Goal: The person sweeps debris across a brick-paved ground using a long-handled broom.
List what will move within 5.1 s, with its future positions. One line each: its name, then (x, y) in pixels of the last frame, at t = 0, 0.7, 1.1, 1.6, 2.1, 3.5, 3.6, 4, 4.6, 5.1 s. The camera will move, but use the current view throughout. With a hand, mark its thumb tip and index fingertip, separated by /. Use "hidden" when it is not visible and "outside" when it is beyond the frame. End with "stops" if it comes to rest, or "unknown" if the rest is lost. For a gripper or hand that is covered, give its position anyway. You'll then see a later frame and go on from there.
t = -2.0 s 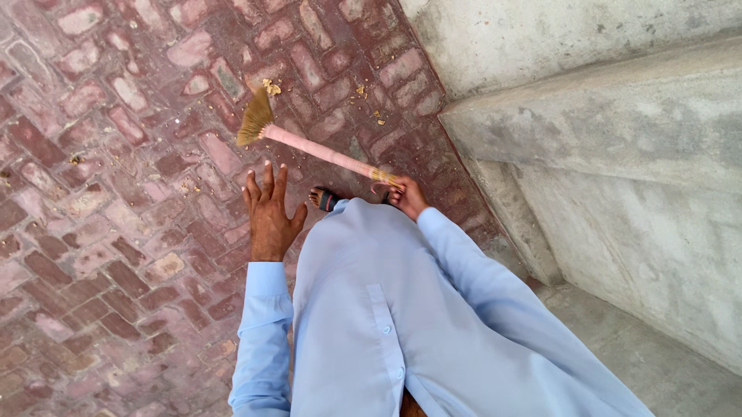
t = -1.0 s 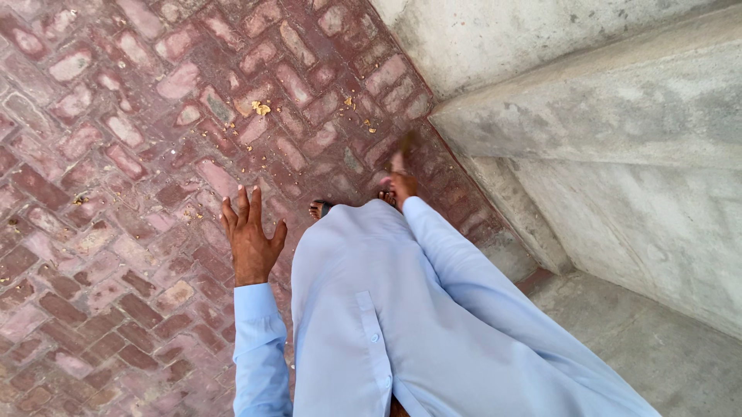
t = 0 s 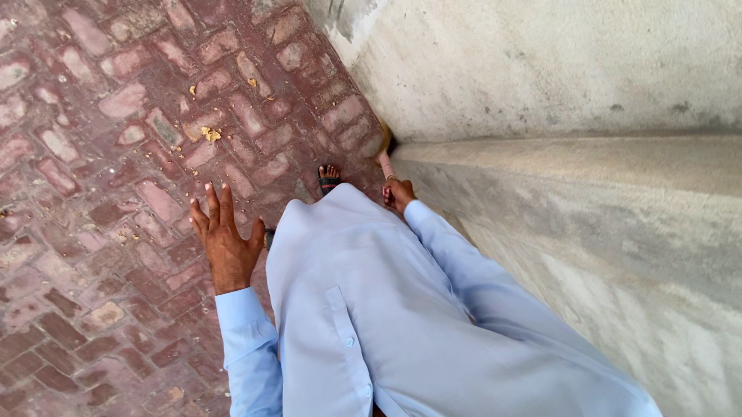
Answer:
grass broom with pink handle: (385, 160) (349, 134) (337, 149) (209, 77) (188, 108) (205, 129) (177, 96) (188, 144) (265, 256) (154, 165)
clump of yellow debris: (210, 134) (210, 134) (210, 134) (210, 134) (146, 132) (180, 155) (168, 137) (126, 77) (82, 14) (82, 14)
left hand: (259, 219)/(226, 185) (255, 206)/(216, 176) (197, 172)/(149, 136) (134, 185)/(73, 161) (140, 209)/(74, 211) (297, 231)/(271, 264) (287, 230)/(258, 263) (262, 231)/(228, 261) (274, 301)/(245, 333) (257, 326)/(225, 356)
right hand: (383, 182)/(386, 188) (400, 167)/(400, 170) (345, 128)/(351, 131) (245, 88)/(251, 89) (243, 104)/(244, 112) (215, 87)/(216, 83) (207, 68)/(209, 63) (223, 90)/(227, 92) (264, 218)/(267, 216) (181, 142)/(184, 140)

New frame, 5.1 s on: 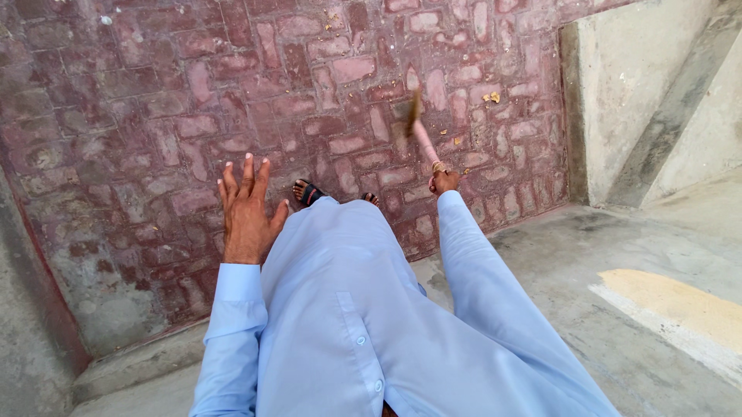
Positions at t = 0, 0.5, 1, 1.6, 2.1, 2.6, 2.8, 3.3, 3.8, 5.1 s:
grass broom with pink handle: (423, 138) (332, 132) (289, 118) (458, 62) (320, 25) (286, 12) outside outside outside outside
left hand: (284, 203)/(265, 161) (279, 188)/(260, 144) (261, 167)/(231, 125) (294, 70)/(269, 17) (273, 32)/outside outside outside outside outside outside
right hand: (432, 167)/(434, 171) (382, 169)/(384, 171) (325, 133)/(328, 141) (451, 92)/(452, 94) (375, 65)/(376, 67) (330, 28)/(329, 41) (376, 13)/(377, 20) (361, 9)/(363, 12) outside outside

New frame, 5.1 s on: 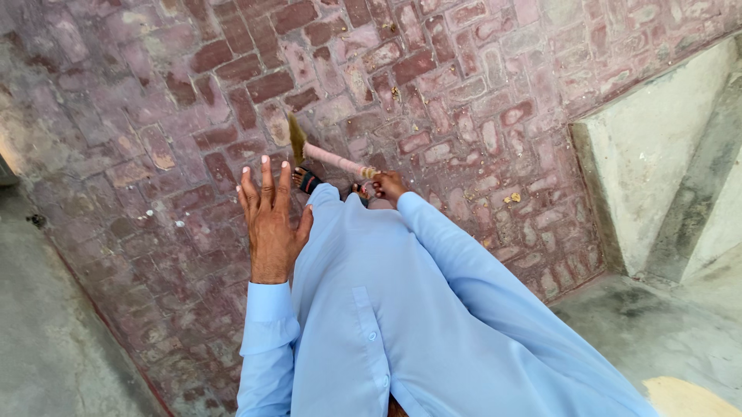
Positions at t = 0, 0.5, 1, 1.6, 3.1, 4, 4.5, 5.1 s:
grass broom with pink handle: (326, 156) (348, 126) (387, 84) (290, 78) outside outside outside outside
left hand: (309, 206)/(285, 164) (239, 155)/(209, 104) (129, 124)/(257, 112) outside outside outside outside outside
right hand: (372, 175)/(372, 177) (387, 142)/(388, 149) (400, 128)/(398, 131) (332, 87)/(335, 95) (333, 7)/(336, 17) outside outside outside

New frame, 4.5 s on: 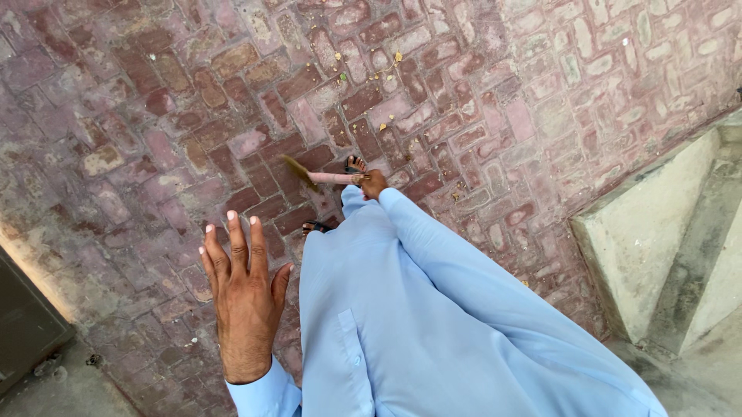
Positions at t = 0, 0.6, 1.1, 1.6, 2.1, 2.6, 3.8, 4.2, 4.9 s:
grass broom with pink handle: (323, 177) (444, 115) (376, 109) (319, 111) (394, 52) (313, 40) outside outside outside
left hand: (292, 264)/(256, 219) (351, 194)/(331, 136) (340, 181)/(313, 125) (283, 140)/(247, 70) (208, 92)/(156, 10) (194, 74)/outside outside outside outside
right hand: (355, 178)/(357, 183) (462, 137)/(459, 143) (411, 137)/(410, 142) (351, 120)/(355, 130) (410, 69)/(412, 79) (370, 56)/(368, 60) outside/(408, 3) (356, 17)/(352, 23) outside

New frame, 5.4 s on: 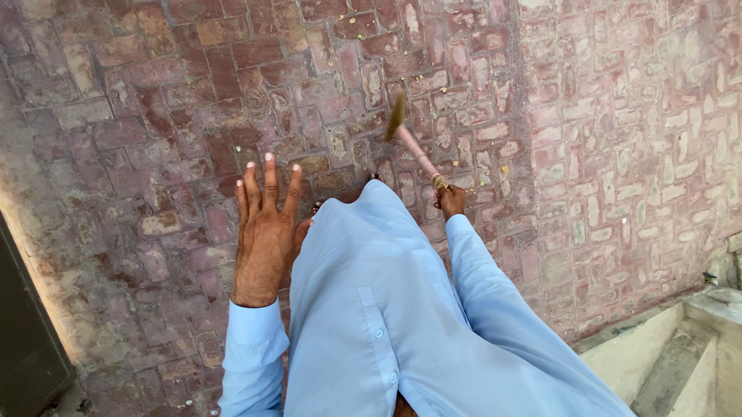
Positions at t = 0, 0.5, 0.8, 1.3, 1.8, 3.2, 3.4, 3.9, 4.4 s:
grass broom with pink handle: (412, 144) (337, 156) (375, 130) (490, 85) (395, 84) (362, 1) (324, 6) outside outside
left hand: (313, 221)/(299, 166) (327, 196)/(307, 139) (358, 164)/(339, 104) (407, 122)/(399, 58) (407, 82)/(404, 7) outside outside outside outside
right hand: (436, 183)/(434, 185) (370, 159)/(372, 164) (409, 140)/(409, 144) (495, 111)/(493, 116) (439, 100)/(440, 103) (419, 28)/(416, 29) (371, 18)/(371, 23) outside outside

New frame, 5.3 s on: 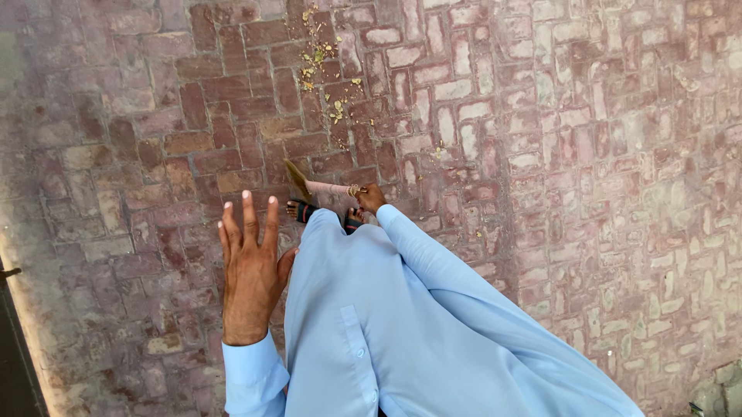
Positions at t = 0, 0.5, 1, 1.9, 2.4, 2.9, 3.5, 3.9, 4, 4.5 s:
grass broom with pink handle: (321, 188) (381, 147) (354, 127) (333, 119) (442, 90) (320, 81) (290, 59) outside outside (254, 32)
small pile of yellow and green leaf scraps: (318, 65) (318, 65) (318, 65) (318, 65) (318, 65) (318, 65) (318, 65) outside outside outside
left hand: (297, 250)/(274, 198) (241, 203)/(217, 144) (225, 189)/(194, 130) (242, 132)/(211, 69) (270, 107)/(242, 39) (253, 79)/(226, 8) outside outside outside outside
right hand: (353, 189)/(353, 193) (412, 169)/(410, 172) (376, 169)/(374, 168) (365, 138)/(374, 143) (435, 121)/(437, 124) (360, 112)/(358, 117) (322, 67)/(335, 75) (353, 37)/(361, 44) (347, 39)/(353, 47) (295, 54)/(298, 63)

